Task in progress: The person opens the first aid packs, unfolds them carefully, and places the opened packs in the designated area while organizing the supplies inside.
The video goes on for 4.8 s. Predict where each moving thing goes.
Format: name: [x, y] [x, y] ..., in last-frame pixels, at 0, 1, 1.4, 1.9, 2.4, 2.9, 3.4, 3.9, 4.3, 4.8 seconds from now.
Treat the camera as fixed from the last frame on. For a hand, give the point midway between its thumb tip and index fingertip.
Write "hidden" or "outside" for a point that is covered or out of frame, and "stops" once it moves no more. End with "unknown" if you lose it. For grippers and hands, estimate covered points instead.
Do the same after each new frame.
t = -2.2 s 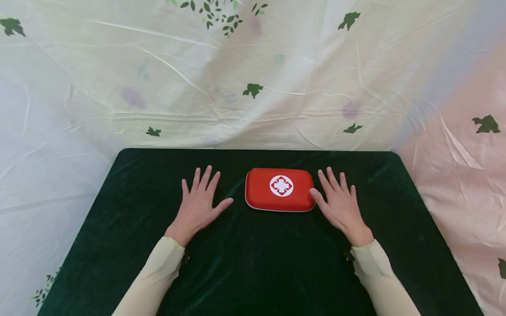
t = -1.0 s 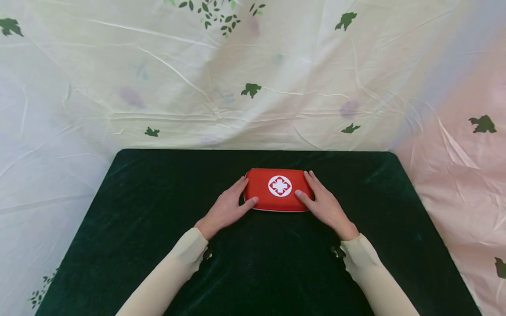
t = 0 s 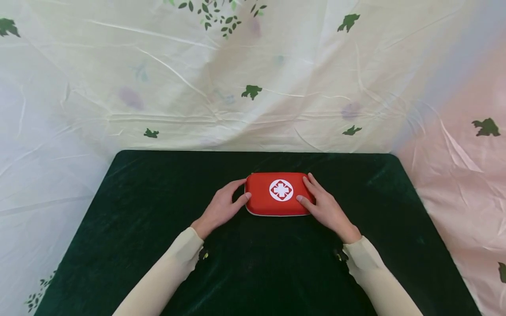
left hand: [249, 187] [254, 166] [251, 165] [250, 173] [249, 173] [249, 173] [245, 173] [243, 174] [242, 176] [240, 178]
right hand: [301, 187] [302, 188] [301, 188] [301, 188] [301, 188] [289, 191] stops

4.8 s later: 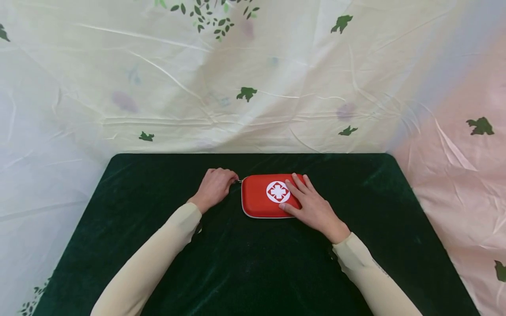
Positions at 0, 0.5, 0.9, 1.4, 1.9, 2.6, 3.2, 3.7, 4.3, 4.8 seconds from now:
left hand: [237, 180] [235, 184] [236, 187] [236, 191] [236, 194] [236, 200] [237, 205] [237, 208] [238, 212] [239, 214]

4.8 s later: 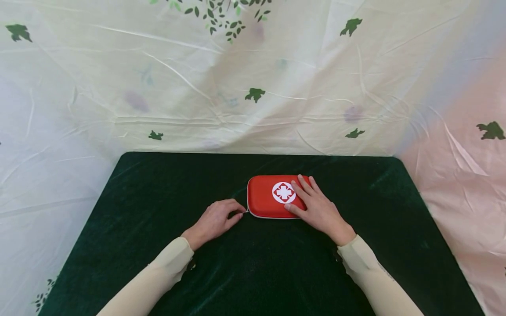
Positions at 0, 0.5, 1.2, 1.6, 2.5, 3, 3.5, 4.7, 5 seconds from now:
red zippered first aid case: [282, 197] [282, 197] [283, 197] [284, 197] [282, 210] [277, 213] stops
left hand: [245, 214] [246, 216] [248, 213] [247, 212] [245, 189] [249, 182] stops

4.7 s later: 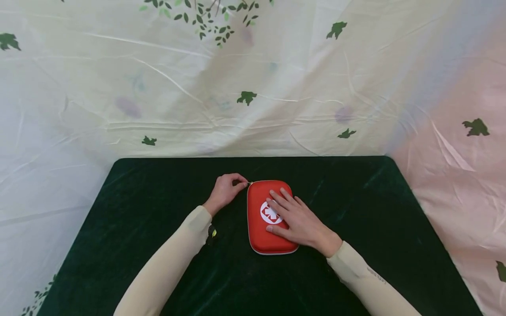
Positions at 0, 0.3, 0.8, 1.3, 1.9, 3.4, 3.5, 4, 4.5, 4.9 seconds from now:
left hand: [247, 183] [247, 182] [244, 185] [243, 188] [242, 195] [242, 205] [242, 206] [242, 208] [241, 211] [243, 214]

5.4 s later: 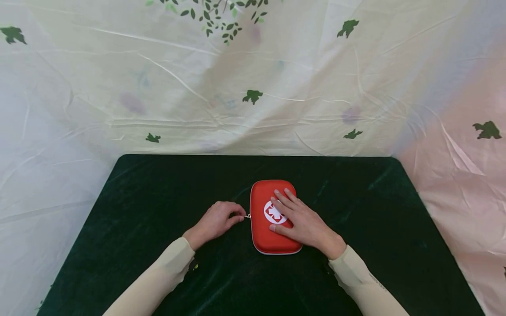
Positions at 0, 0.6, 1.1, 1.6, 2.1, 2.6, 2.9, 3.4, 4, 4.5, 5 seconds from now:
left hand: [246, 218] [247, 225] [247, 229] [247, 234] [247, 237] [248, 241] [249, 245] [243, 235] [234, 221] [234, 204] [239, 195]

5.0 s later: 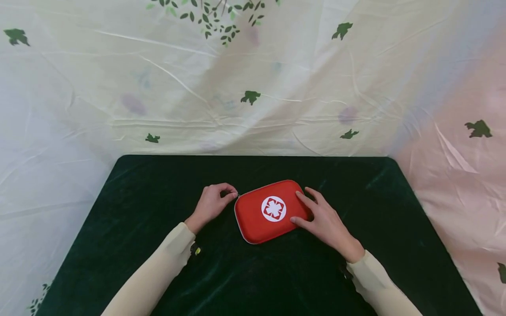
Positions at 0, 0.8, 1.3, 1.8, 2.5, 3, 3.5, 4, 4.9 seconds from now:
left hand: [237, 194] [245, 184] [245, 184] [244, 185] [242, 186] [242, 186] [240, 186] [238, 187] [234, 191]
right hand: [295, 205] [299, 210] [295, 208] [275, 209] unknown

